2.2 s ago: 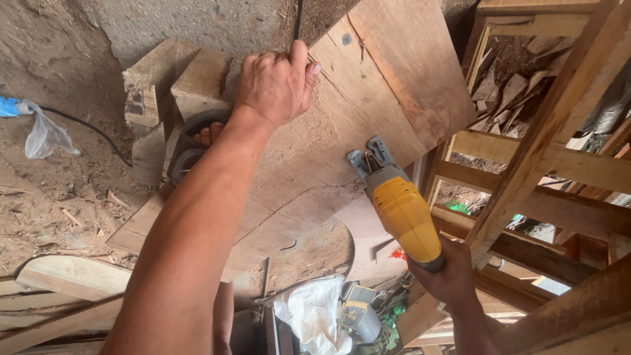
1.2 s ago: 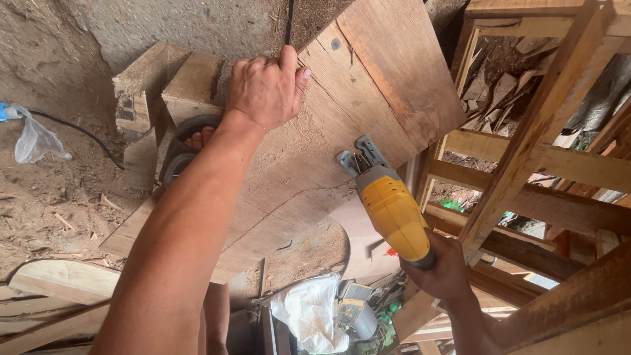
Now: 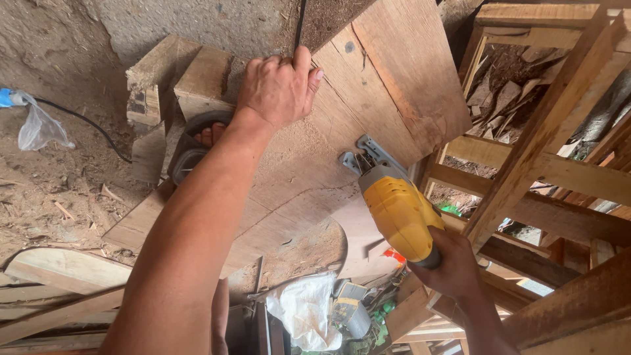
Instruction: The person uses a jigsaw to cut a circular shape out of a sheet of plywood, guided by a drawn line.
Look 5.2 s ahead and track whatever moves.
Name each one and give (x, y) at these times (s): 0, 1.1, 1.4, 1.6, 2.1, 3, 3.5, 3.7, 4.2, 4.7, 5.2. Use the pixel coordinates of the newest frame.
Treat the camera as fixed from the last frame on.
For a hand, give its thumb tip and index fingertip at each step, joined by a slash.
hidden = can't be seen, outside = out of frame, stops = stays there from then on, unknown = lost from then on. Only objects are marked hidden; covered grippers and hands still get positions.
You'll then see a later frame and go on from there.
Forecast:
yellow electric jigsaw: (397, 207) (399, 203) (398, 202) (399, 202) (397, 203) (397, 203) (397, 201) (399, 200) (402, 197) stops
left hand: (317, 70)/(299, 64) (317, 72)/(301, 68) (318, 71)/(302, 66) (319, 72)/(303, 66) (319, 72)/(303, 63) (321, 72)/(307, 62) (322, 76)/(307, 68) (322, 78)/(306, 70) (324, 78)/(308, 72) stops
right hand: (408, 262)/(412, 237) (408, 255)/(415, 235) (412, 255)/(419, 233) (413, 254)/(419, 232) (413, 253)/(419, 232) (416, 252)/(419, 226) (416, 255)/(423, 232) (419, 257)/(423, 231) (429, 250)/(430, 231) (434, 249)/(435, 233) (436, 252)/(429, 229)

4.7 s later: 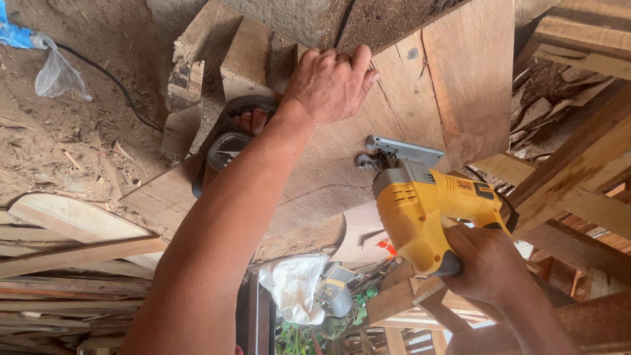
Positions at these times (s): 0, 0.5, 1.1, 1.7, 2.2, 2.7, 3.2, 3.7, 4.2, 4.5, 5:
yellow electric jigsaw: (425, 205) (426, 205) (427, 204) (427, 204) (429, 202) (431, 201) (431, 199) (433, 197) stops
left hand: (372, 74)/(355, 64) (373, 73)/(357, 63) (375, 72)/(359, 64) (378, 70)/(361, 61) (380, 68)/(363, 59) (383, 67)/(366, 58) (387, 69)/(370, 61) (391, 67)/(371, 59) (397, 64)/(379, 55) stops
right hand: (447, 263)/(452, 248) (448, 265)/(447, 243) (449, 265)/(448, 243) (450, 263)/(453, 246) (451, 264)/(452, 242) (452, 264)/(452, 242) (452, 260)/(449, 236) (447, 256)/(450, 237) (449, 256)/(449, 232) (450, 255)/(455, 237) (458, 255)/(449, 231)

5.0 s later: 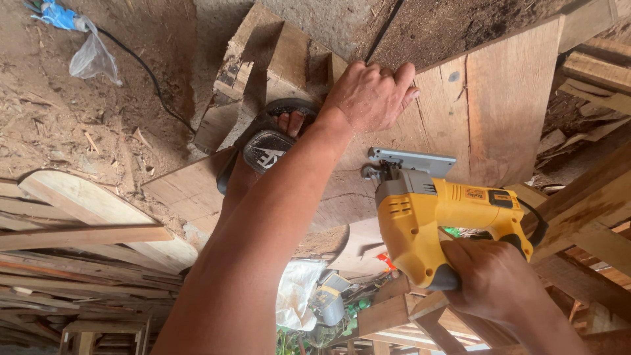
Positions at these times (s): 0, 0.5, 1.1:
right hand: (449, 272)/(442, 249) (446, 273)/(454, 257) (447, 277)/(443, 243)

